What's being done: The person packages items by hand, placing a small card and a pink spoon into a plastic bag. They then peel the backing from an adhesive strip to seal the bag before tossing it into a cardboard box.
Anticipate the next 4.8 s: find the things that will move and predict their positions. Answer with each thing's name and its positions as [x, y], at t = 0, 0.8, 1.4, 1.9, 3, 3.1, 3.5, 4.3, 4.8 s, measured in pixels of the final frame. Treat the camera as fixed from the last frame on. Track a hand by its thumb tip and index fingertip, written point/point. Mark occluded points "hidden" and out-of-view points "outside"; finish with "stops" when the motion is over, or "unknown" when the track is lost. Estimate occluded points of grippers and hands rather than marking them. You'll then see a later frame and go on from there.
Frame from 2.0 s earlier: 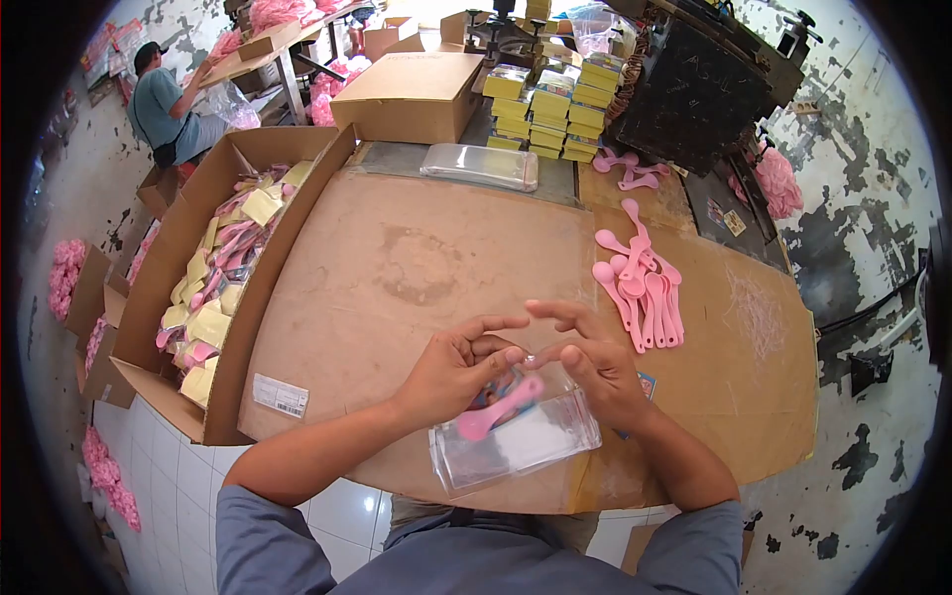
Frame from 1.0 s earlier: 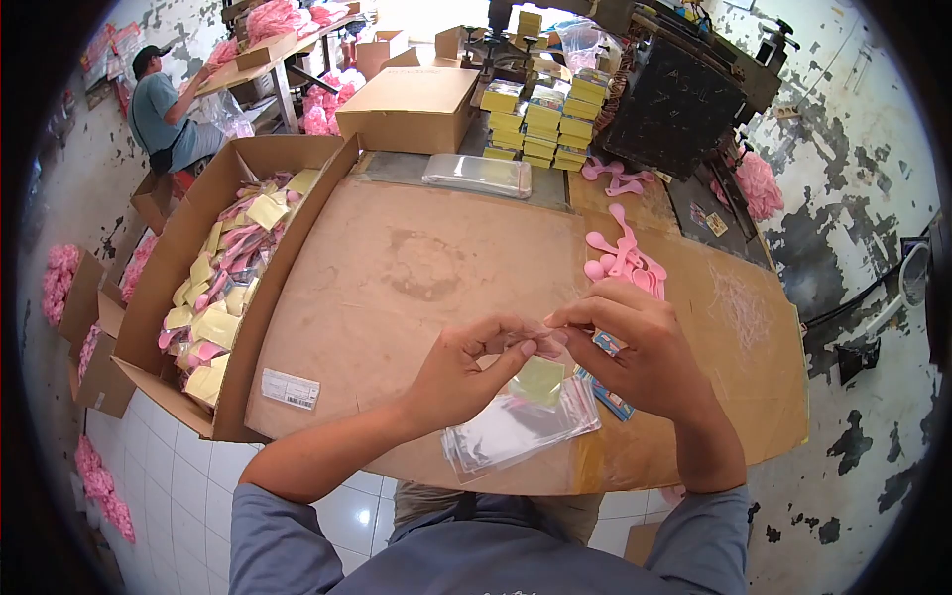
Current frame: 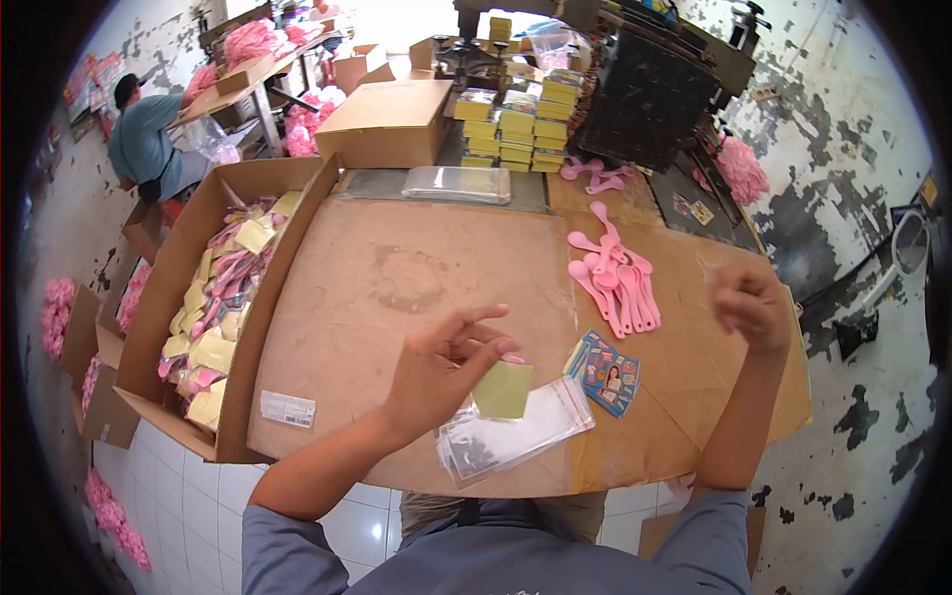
clear bag with card and pink spoon: [503, 387] [514, 373] [525, 364] [526, 367] [520, 353] [524, 345] [261, 224] hidden hidden
stack of clear plastic bags: [515, 431] [515, 431] [515, 431] [515, 431] [515, 431] [515, 431] [515, 431] [523, 423] [509, 383]
left hand: [504, 348]/[503, 312] [501, 339]/[507, 329] [500, 339]/[507, 327] [497, 345]/[508, 332] [500, 326]/[503, 300] [503, 355]/[506, 333] [421, 276]/[422, 251] [525, 400]/[524, 386] [521, 411]/[523, 365]
right hand: [724, 301]/[723, 296] [542, 361]/[537, 332] [541, 335]/[532, 329] [550, 337]/[540, 330] [543, 366]/[531, 337] [547, 356]/[535, 328] [603, 365]/[603, 341] [617, 352]/[621, 341] [614, 347]/[618, 338]

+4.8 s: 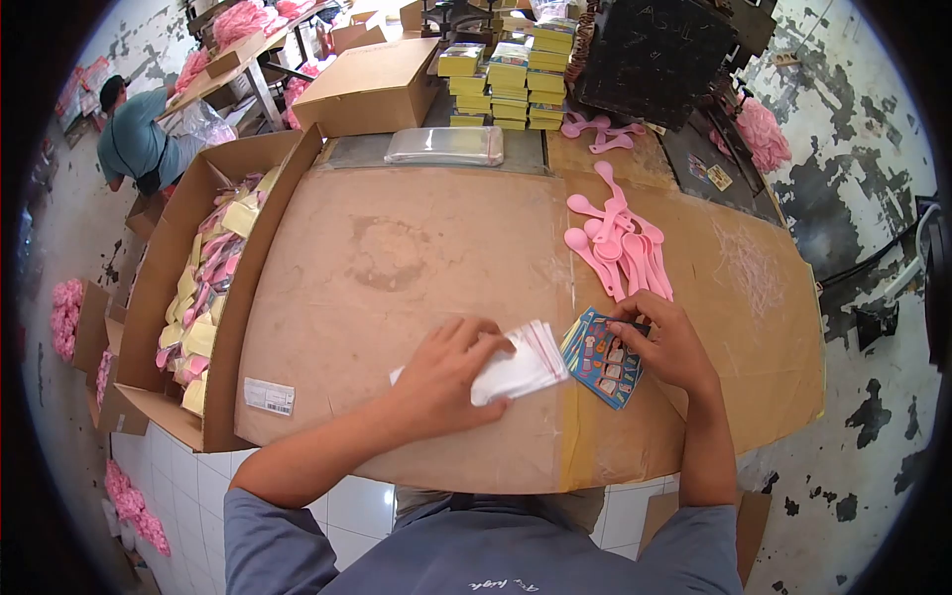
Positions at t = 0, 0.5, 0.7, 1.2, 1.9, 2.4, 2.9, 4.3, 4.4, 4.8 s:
stack of clear plastic bags: [488, 373] [473, 378] [461, 384] [443, 396] stops
clear plastic bag: hidden hidden hidden [472, 370] [474, 368] [480, 369] [486, 367] [477, 383] [482, 386] [477, 401]
blue printed card with yellow back: [607, 361] [567, 366] [557, 378] [560, 387] [532, 359] [532, 359] [501, 355] [480, 381] [485, 386] [481, 405]
left hand: [504, 402]/[507, 351] [496, 351]/[492, 340] [495, 352]/[491, 332] [487, 335]/[482, 329] [496, 359]/[499, 311] [492, 356]/[496, 305] [495, 356]/[491, 299] [498, 359]/[508, 334] [502, 369]/[513, 346] [508, 374]/[521, 351]
right hand: [615, 331]/[620, 320] [576, 364]/[574, 353] [560, 368]/[557, 359] [559, 375]/[558, 368] [541, 344]/[534, 327] [547, 348]/[535, 324] [552, 345]/[541, 314] [572, 335]/[568, 325] [560, 341]/[557, 330] [551, 329]/[542, 311]

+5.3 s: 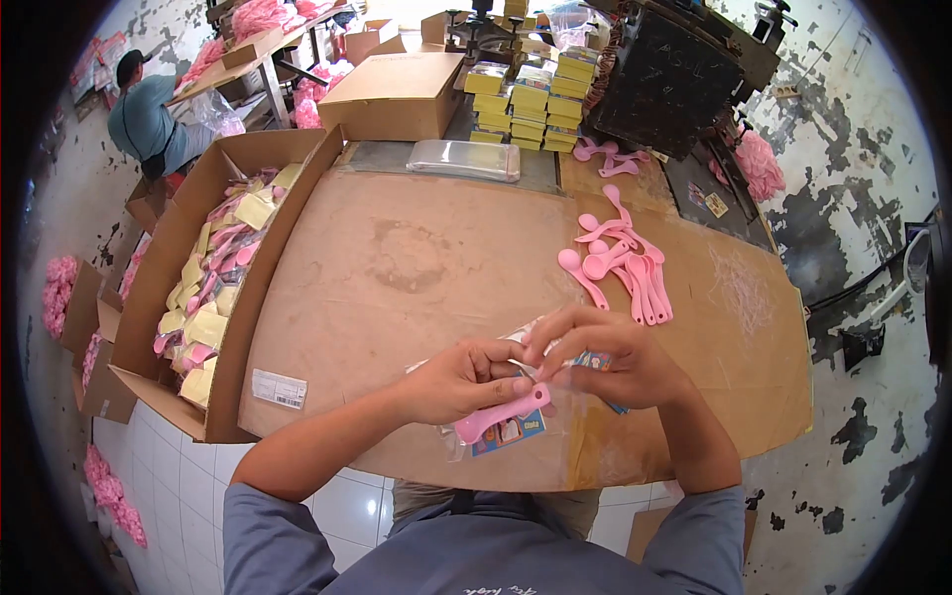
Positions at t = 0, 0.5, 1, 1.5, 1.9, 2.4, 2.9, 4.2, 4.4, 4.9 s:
clear plastic bag: [498, 416] [537, 364] [512, 393] [516, 390] [523, 382] [528, 379] [534, 378] [529, 357] [531, 351] [334, 171]
blue printed card with yellow back: [509, 427] [540, 371] [513, 401] [516, 394] [522, 385] [527, 382] [533, 381] [529, 358] [531, 352] [324, 172]
pink plastic spoon: [503, 412] [544, 354] [487, 427] [501, 423] [509, 422] [520, 419] [530, 417] [528, 395] [528, 393] [362, 174]
left hand: [528, 387]/[550, 371] [528, 375]/[543, 325] [517, 369]/[522, 312] [515, 367]/[524, 318] [516, 353]/[530, 330] [515, 346]/[525, 339] [515, 351]/[529, 336] [515, 338]/[522, 310] [513, 352]/[515, 335] [317, 210]/[348, 192]
right hand: [560, 377]/[544, 368] [568, 346]/[565, 330] [545, 326]/[544, 308] [622, 284]/[626, 296] [760, 301]/[765, 269] [556, 371]/[547, 341] [561, 348]/[548, 339] [553, 369]/[545, 345] [557, 364]/[549, 339] [610, 337]/[606, 312]

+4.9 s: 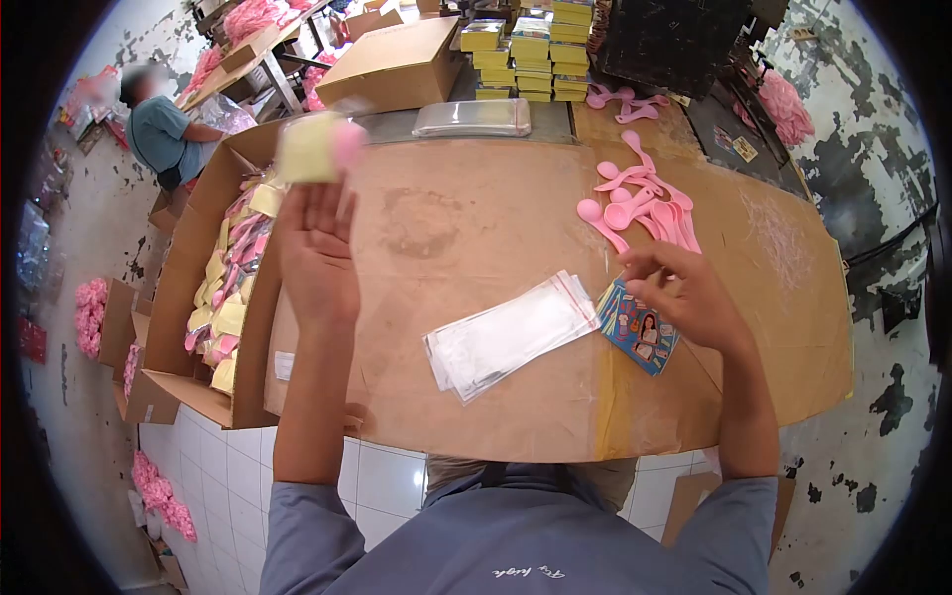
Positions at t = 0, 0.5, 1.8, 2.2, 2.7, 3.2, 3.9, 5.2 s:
clear plastic bag: hidden [526, 329] [520, 342] [522, 344] [514, 355] [515, 351] [517, 372] [522, 355]
blue printed card with yellow back: [643, 330] [640, 326] [580, 328] [542, 333] [526, 345] [530, 340] [531, 378] [518, 364]
pink plastic spoon: hidden hidden hidden hidden [678, 237] [605, 294] [524, 366] [501, 392]
left hand: [305, 187]/[336, 165] [524, 314]/[523, 283] [544, 332]/[546, 287] [542, 325]/[545, 284] [537, 317]/[544, 293] [537, 317]/[545, 291] [547, 332]/[564, 313] [525, 331]/[534, 277]
right hand: [634, 291]/[629, 263] [660, 327]/[665, 301] [605, 321]/[593, 296] [587, 339]/[580, 306] [662, 241]/[674, 232] [620, 300]/[613, 286] [553, 343]/[499, 310] [551, 307]/[547, 275]

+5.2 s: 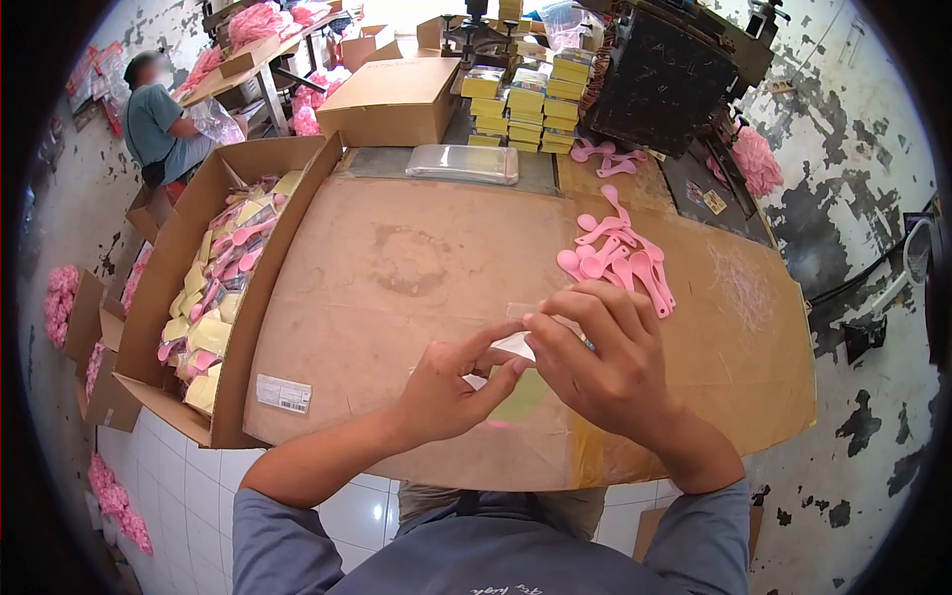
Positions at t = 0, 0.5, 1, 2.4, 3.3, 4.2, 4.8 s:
clear plastic bag: [516, 390] [515, 395] [515, 375] [532, 373] [532, 341] hidden hidden
blue printed card with yellow back: [516, 397] [515, 401] [515, 377] [532, 375] [532, 341] hidden hidden
pink plastic spoon: [497, 422] [505, 433] [515, 410] [533, 411] [543, 386] hidden hidden
blue printed card with yellow back: [620, 364] [620, 364] [620, 364] [620, 364] [620, 364] [620, 362] [573, 386]
left hand: [517, 369]/[527, 321] [517, 369]/[531, 319] [508, 338]/[514, 300] [503, 342]/[522, 335] [508, 358]/[515, 341] [508, 348]/[503, 334] [500, 329]/[500, 302]
right hand: [545, 348]/[545, 320] [609, 284]/[619, 280] [761, 309]/[768, 275] [573, 348]/[561, 339] [564, 349]/[558, 330] [625, 344]/[626, 338] [573, 374]/[570, 365]

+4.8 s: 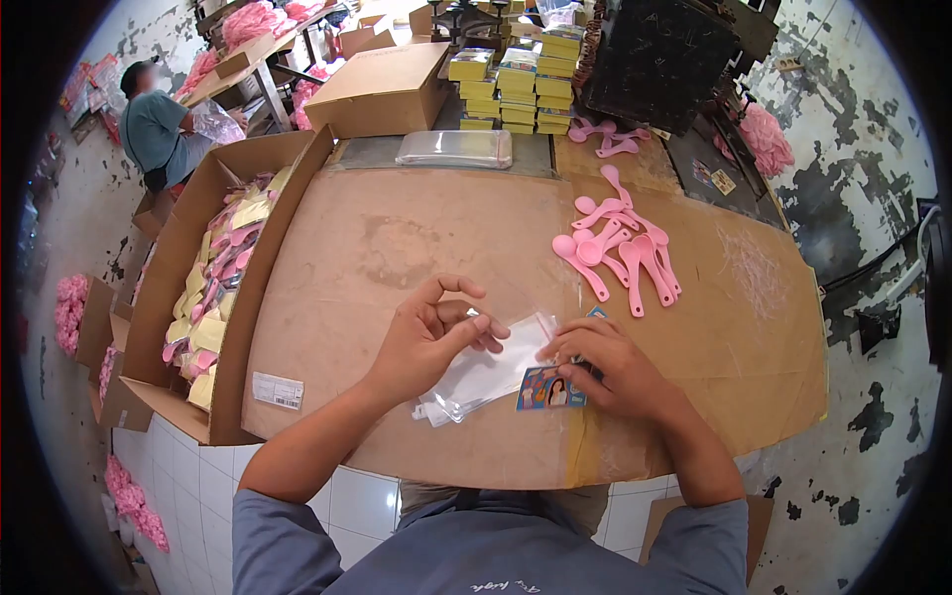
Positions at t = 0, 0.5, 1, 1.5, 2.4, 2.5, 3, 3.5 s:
clear plastic bag: [479, 364] [490, 364] [503, 359] [485, 372] [501, 400] [501, 407] [501, 392] [513, 360]
blue printed card with yellow back: [552, 388] [566, 347] [529, 339] [492, 364] [509, 402] [509, 414] hidden hidden
pink plastic spoon: hidden hidden [627, 265] [627, 264] [506, 400] [497, 406] [495, 402] [510, 365]
left hand: [483, 323]/[484, 294] [509, 353]/[503, 300] [503, 349]/[503, 303] [499, 340]/[508, 314] [520, 374]/[533, 355] [518, 374]/[534, 363] [508, 361]/[532, 341] [510, 371]/[525, 335]
right hand: [565, 369]/[562, 359] [593, 328]/[588, 319] [570, 334]/[567, 314] [640, 286]/[646, 281] [544, 385]/[505, 333] [539, 393]/[496, 334] [533, 387]/[523, 367] [536, 340]/[512, 309]

